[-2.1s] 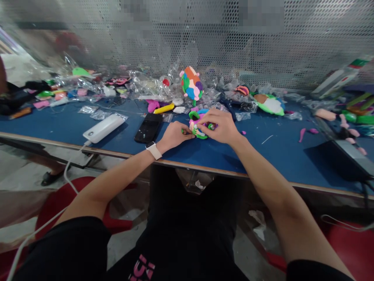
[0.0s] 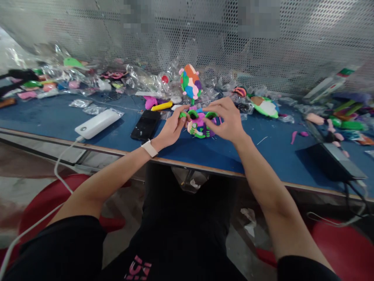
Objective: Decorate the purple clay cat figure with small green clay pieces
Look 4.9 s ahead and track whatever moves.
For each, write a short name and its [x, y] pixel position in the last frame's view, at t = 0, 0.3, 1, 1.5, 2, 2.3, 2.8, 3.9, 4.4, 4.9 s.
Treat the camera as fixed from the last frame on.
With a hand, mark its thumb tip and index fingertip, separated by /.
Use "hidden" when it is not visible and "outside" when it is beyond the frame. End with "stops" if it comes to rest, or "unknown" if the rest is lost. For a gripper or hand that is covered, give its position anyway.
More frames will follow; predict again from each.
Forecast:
small green clay lump: [183, 116] [190, 123] [228, 102] [211, 110] [207, 112] [206, 109] [205, 106] [207, 110] [210, 113] [245, 96]
left hand: [185, 118]/[191, 107] [192, 127]/[196, 109] [196, 91]/[199, 95] [209, 116]/[213, 106] [207, 114]/[210, 107] [205, 112]/[208, 108] [205, 111]/[208, 104] [207, 112]/[212, 105] [207, 114]/[203, 113] [184, 94]/[183, 91]
right hand: [204, 118]/[201, 112] [191, 129]/[185, 123] [227, 100]/[222, 103] [205, 111]/[210, 112] [208, 110]/[210, 113] [209, 109]/[210, 113] [207, 111]/[207, 106] [212, 107]/[216, 106] [205, 114]/[208, 112] [248, 89]/[245, 93]

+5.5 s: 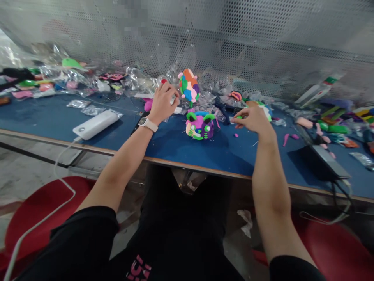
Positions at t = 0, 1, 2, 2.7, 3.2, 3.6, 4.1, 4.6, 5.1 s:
purple clay cat figure: [200, 126] [200, 126] [200, 126] [201, 127] [200, 109] [210, 101] [212, 101] [206, 112] [198, 123]
small green clay lump: hidden [206, 125] [181, 104] [181, 104] [181, 103] [188, 112] [191, 114] [184, 114] [181, 112]
left hand: [176, 98]/[179, 97] [214, 124]/[207, 117] [182, 105]/[187, 104] [182, 127]/[185, 124] [181, 108]/[189, 107] [187, 120]/[190, 116] [189, 120]/[193, 118] [182, 118]/[184, 114] [178, 117]/[181, 113]
right hand: [227, 118]/[234, 121] [206, 121]/[206, 115] [208, 116]/[206, 114] [212, 134]/[201, 112] [201, 127]/[207, 102] [209, 116]/[221, 96] [211, 117]/[220, 97] [207, 126]/[214, 102] [201, 134]/[201, 110]

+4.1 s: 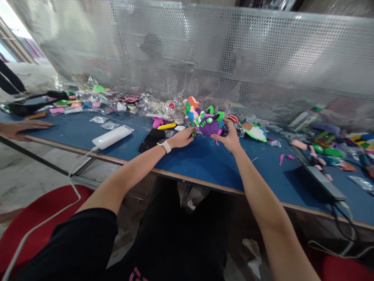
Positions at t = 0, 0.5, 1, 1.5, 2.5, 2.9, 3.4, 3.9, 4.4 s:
purple clay cat figure: [210, 123] [205, 132] [198, 141] [199, 141] [198, 140] [200, 140] [201, 140] [202, 143] [201, 144]
small green clay lump: [193, 133] [187, 132] [184, 130] [184, 130] [182, 130] [182, 129] [188, 133] [186, 129] [187, 127]
left hand: [191, 137]/[195, 136] [185, 135]/[187, 132] [181, 134]/[185, 131] [184, 135]/[186, 133] [186, 137]/[186, 135] [184, 135]/[185, 134] [188, 137]/[190, 134] [186, 134]/[186, 132] [187, 132]/[187, 130]
right hand: [210, 135]/[218, 120] [206, 143]/[213, 123] [201, 151]/[202, 129] [211, 151]/[207, 132] [211, 142]/[209, 131] [214, 147]/[209, 131] [202, 151]/[204, 128] [204, 152]/[204, 131] [209, 137]/[208, 134]

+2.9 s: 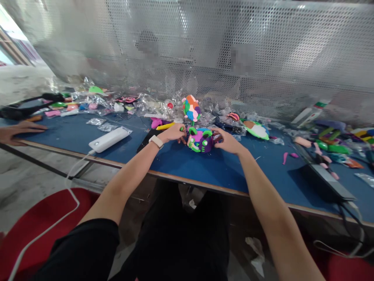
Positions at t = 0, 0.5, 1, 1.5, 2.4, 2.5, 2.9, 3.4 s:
small green clay lump: [182, 129] [187, 133] [186, 129] [186, 127] [186, 126] [186, 125] [185, 126] [186, 120]
left hand: [183, 135]/[184, 134] [188, 137]/[190, 134] [186, 134]/[185, 132] [186, 133]/[186, 130] [192, 131]/[186, 129] [191, 131]/[185, 129] [187, 131]/[186, 129] [186, 126]/[188, 126]
right hand: [214, 146]/[209, 131] [202, 152]/[204, 127] [204, 152]/[204, 131] [209, 137]/[208, 133] [214, 135]/[210, 132] stops

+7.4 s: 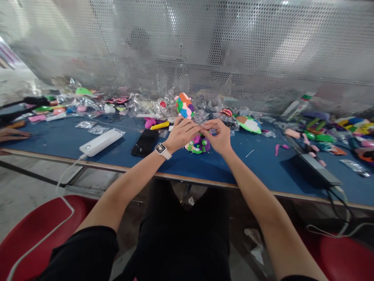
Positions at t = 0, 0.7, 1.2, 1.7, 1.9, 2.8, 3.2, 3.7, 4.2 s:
small green clay lump: [198, 128] [192, 124] [188, 122] [196, 126] [200, 129] [198, 127] [200, 129] [208, 126] [218, 123]
left hand: [199, 131]/[202, 129] [189, 120]/[187, 121] [193, 124]/[192, 117] [200, 134]/[206, 125] [199, 131]/[205, 123] [199, 129]/[200, 124] [199, 130]/[199, 126] [194, 127]/[200, 124] [187, 119]/[184, 126]
right hand: [200, 130]/[204, 125] [213, 121]/[214, 121] [211, 123]/[212, 121] [199, 129]/[199, 130] [201, 129]/[199, 127] [204, 128]/[201, 124] [198, 132]/[199, 127] [213, 122]/[210, 121] [211, 123]/[214, 121]

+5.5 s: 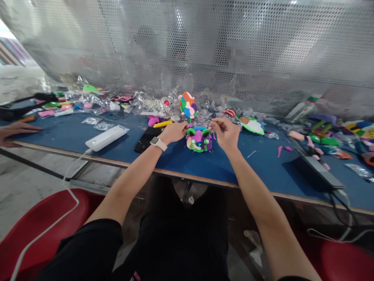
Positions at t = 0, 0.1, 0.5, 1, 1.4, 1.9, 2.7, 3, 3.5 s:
small green clay lump: hidden hidden [216, 123] [215, 124] [212, 125] [208, 126] hidden hidden [205, 126]
left hand: [184, 128]/[185, 128] [185, 131]/[186, 129] [185, 131]/[185, 127] [183, 135]/[187, 132] [182, 134]/[184, 133] [192, 122]/[194, 121] [203, 129]/[204, 128] [202, 129]/[203, 129] [202, 128]/[204, 125]
right hand: [211, 123]/[211, 121] [211, 123]/[211, 123] [210, 123]/[210, 122] [209, 124]/[209, 123] [213, 123]/[211, 124] [205, 127]/[205, 122] [203, 128]/[205, 132] [202, 128]/[204, 131] [204, 128]/[203, 126]

